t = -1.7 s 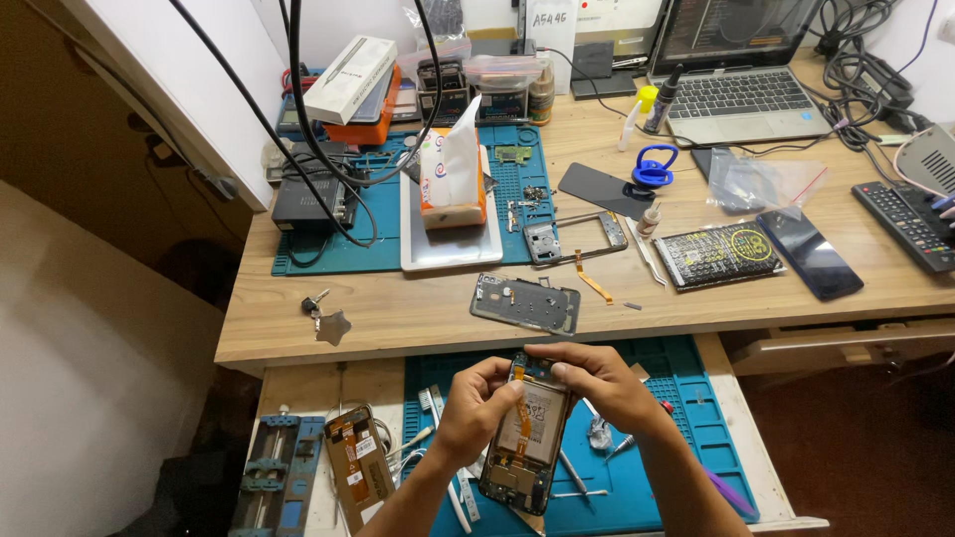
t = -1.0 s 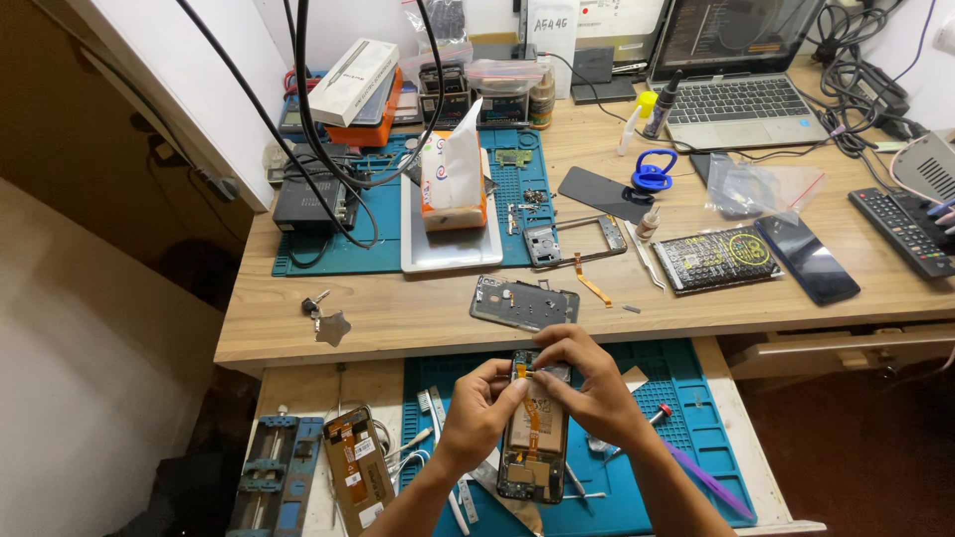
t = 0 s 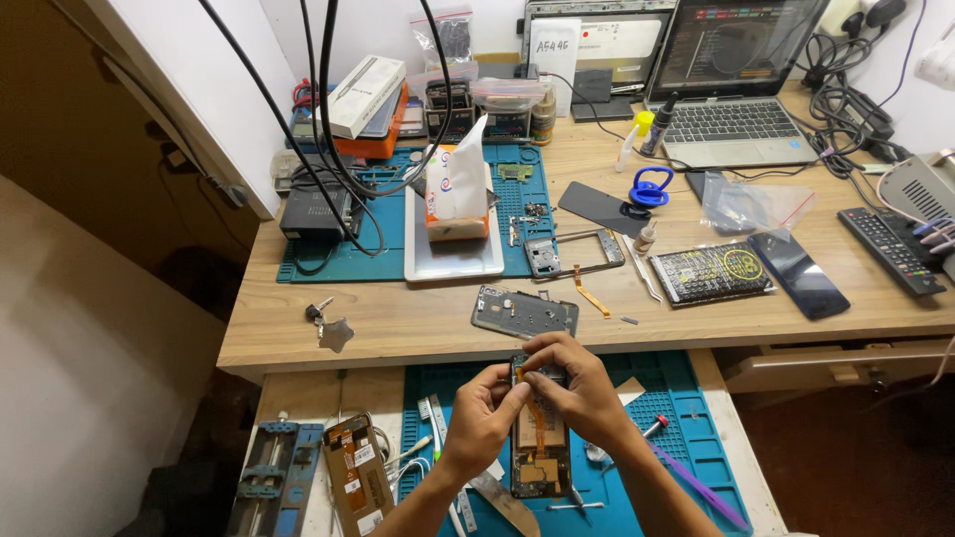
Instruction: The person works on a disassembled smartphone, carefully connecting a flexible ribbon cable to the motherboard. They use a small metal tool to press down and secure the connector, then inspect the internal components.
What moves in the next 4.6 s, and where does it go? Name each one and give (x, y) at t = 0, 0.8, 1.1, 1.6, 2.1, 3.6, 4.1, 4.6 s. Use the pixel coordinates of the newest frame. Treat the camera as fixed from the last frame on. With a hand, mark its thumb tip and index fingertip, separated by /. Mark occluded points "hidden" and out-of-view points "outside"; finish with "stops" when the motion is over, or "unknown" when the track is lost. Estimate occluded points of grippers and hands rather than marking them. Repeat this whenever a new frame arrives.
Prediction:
opened smartphone with exposed battery: (540, 428) (544, 431) (546, 432) (545, 435) (549, 445) (541, 435) stops
left hand: (526, 388)/(533, 370) (531, 392)/(539, 370) (527, 389)/(537, 373) (514, 380)/(527, 387) (515, 380)/(520, 389) (501, 371)/(506, 379) (508, 375)/(512, 388) (510, 374)/(514, 386)
right hand: (530, 376)/(524, 372) (533, 378)/(529, 378) (532, 378)/(531, 378) (540, 372)/(530, 367) (535, 381)/(527, 375) (526, 413)/(526, 365) (526, 391)/(524, 374) (527, 385)/(541, 384)

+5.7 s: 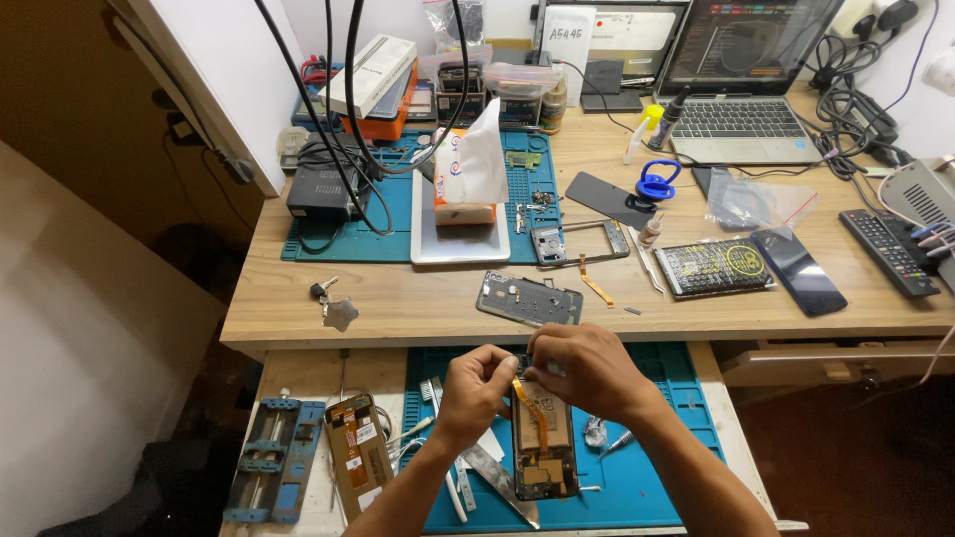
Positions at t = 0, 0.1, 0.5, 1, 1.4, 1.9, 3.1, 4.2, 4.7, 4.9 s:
left hand: (516, 361)/(519, 373) (517, 364)/(520, 374) (518, 363)/(520, 374) (527, 376)/(522, 372) (520, 373)/(516, 373) (518, 371)/(512, 372) (521, 375)/(517, 374) stops

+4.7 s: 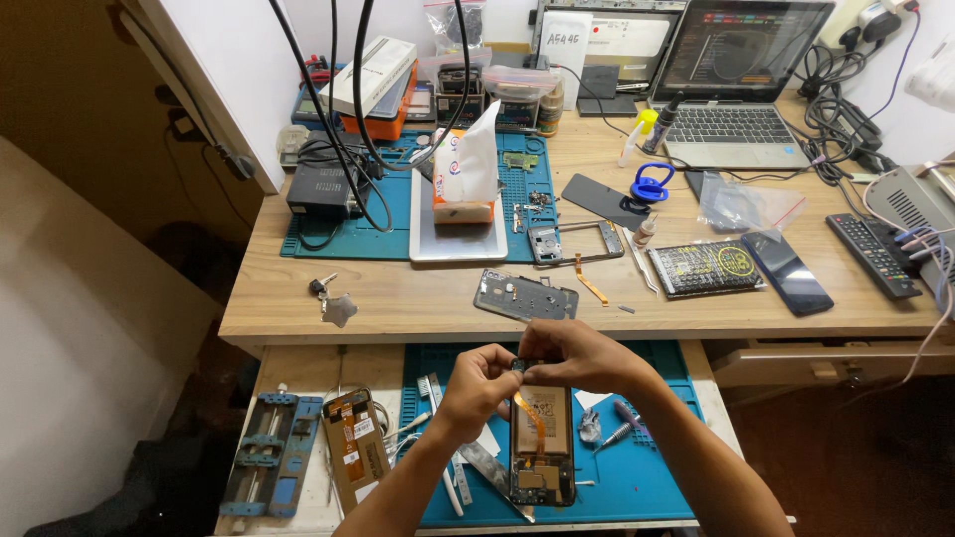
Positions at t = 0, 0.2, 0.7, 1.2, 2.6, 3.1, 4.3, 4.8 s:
right hand: (524, 378)/(528, 366) (521, 375)/(524, 364) (533, 361)/(519, 348) (526, 373)/(516, 359) (528, 360)/(518, 357) (527, 372)/(520, 360) (534, 368)/(525, 354) (533, 367)/(524, 353)

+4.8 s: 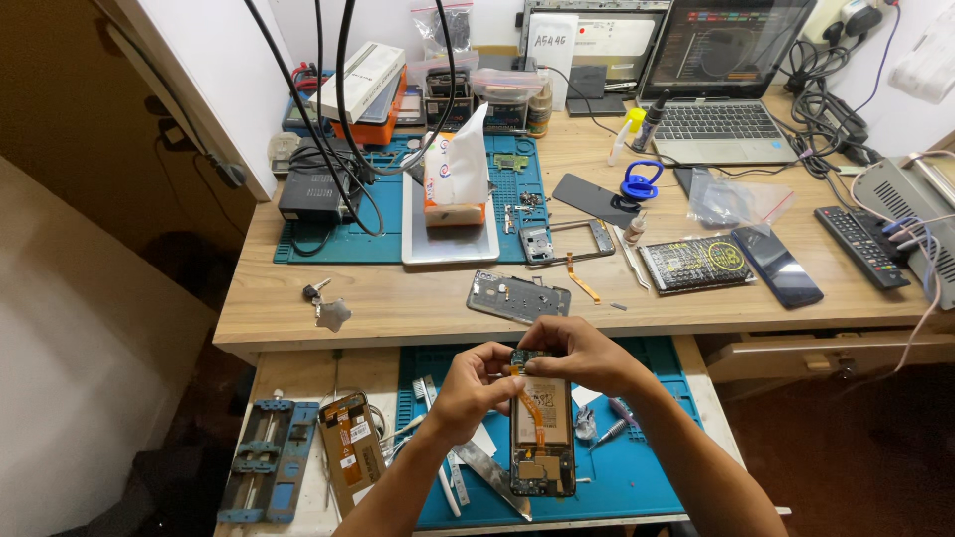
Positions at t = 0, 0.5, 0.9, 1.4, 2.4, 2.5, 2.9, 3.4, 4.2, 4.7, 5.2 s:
opened smartphone with exposed battery: (542, 422) (531, 413) (520, 402) (518, 400) (522, 399) (523, 400) (521, 391) (515, 379) (516, 381) (517, 384) (528, 401)
orange flex ribbon cable: (582, 282) (582, 282) (582, 282) (577, 274) (606, 287) (596, 285) (558, 310) (517, 348) (506, 372) (508, 374) (526, 387)
left hand: (527, 380)/(527, 359) (509, 373)/(505, 358) (495, 365)/(493, 349) (495, 362)/(492, 348) (497, 363)/(494, 348) (497, 363)/(494, 349) (495, 359)/(491, 343) (487, 352)/(482, 339) (493, 355)/(488, 340) (492, 354)/(486, 339) (508, 367)/(505, 344)
right hand: (526, 366)/(517, 353) (568, 317)/(550, 310) (595, 283)/(595, 277) (578, 265)/(574, 248) (619, 262)/(620, 247) (619, 277)/(620, 269) (587, 337)/(601, 342) (553, 373)/(563, 366) (529, 393)/(533, 375) (535, 383)/(526, 358) (536, 363)/(528, 361)

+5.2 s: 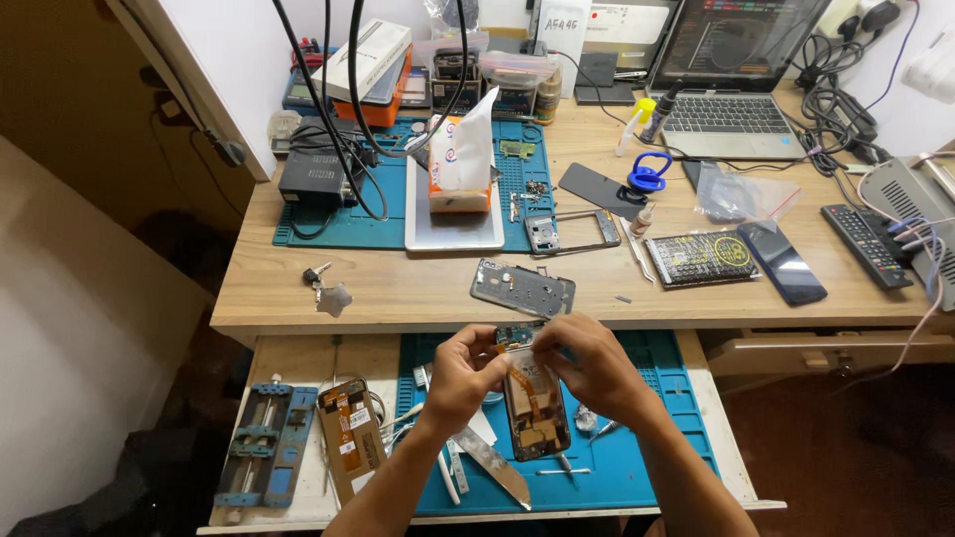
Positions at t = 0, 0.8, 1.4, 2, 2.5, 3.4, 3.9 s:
opened smartphone with exposed battery: (533, 392) (533, 394) (536, 397) (528, 404) (525, 406) (524, 412) (501, 388)
orange flex ribbon cable: (536, 379) (537, 385) (539, 386) (532, 392) (529, 392) (529, 399) (508, 373)
left hand: (514, 358)/(511, 334) (517, 361)/(516, 336) (523, 367)/(526, 340) (528, 375)/(529, 343) (529, 374)/(532, 341) (532, 372)/(538, 345) (523, 346)/(529, 324)
right hand: (541, 354)/(534, 353) (522, 356)/(532, 296) (524, 356)/(528, 331) (519, 362)/(528, 353) (529, 354)/(524, 339) (520, 361)/(517, 341) (537, 327)/(517, 305)

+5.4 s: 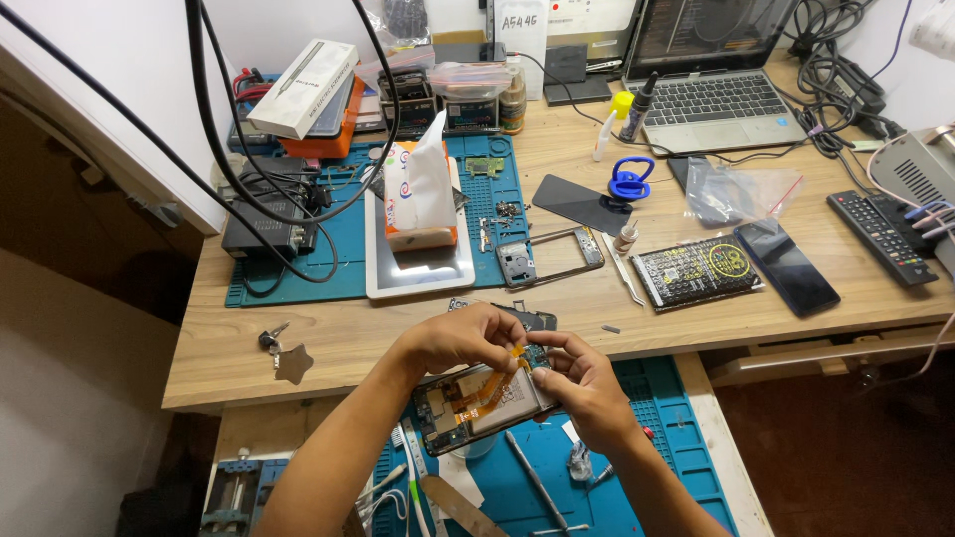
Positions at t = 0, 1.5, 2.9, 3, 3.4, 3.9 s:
opened smartphone with exposed battery: (485, 400) (496, 406) (495, 408) (496, 408) (497, 411) (503, 413)
orange flex ribbon cable: (494, 391) (505, 396) (497, 396) (497, 396) (501, 399) (511, 410)
left hand: (516, 370)/(523, 356) (524, 376)/(534, 369) (530, 369)/(533, 367) (531, 370)/(532, 369) (533, 372)/(534, 374) (533, 363)/(540, 373)
right hand: (535, 373)/(527, 340) (540, 371)/(537, 349) (549, 368)/(541, 331) (547, 368)/(540, 333) (539, 374)/(539, 333) (542, 372)/(549, 327)

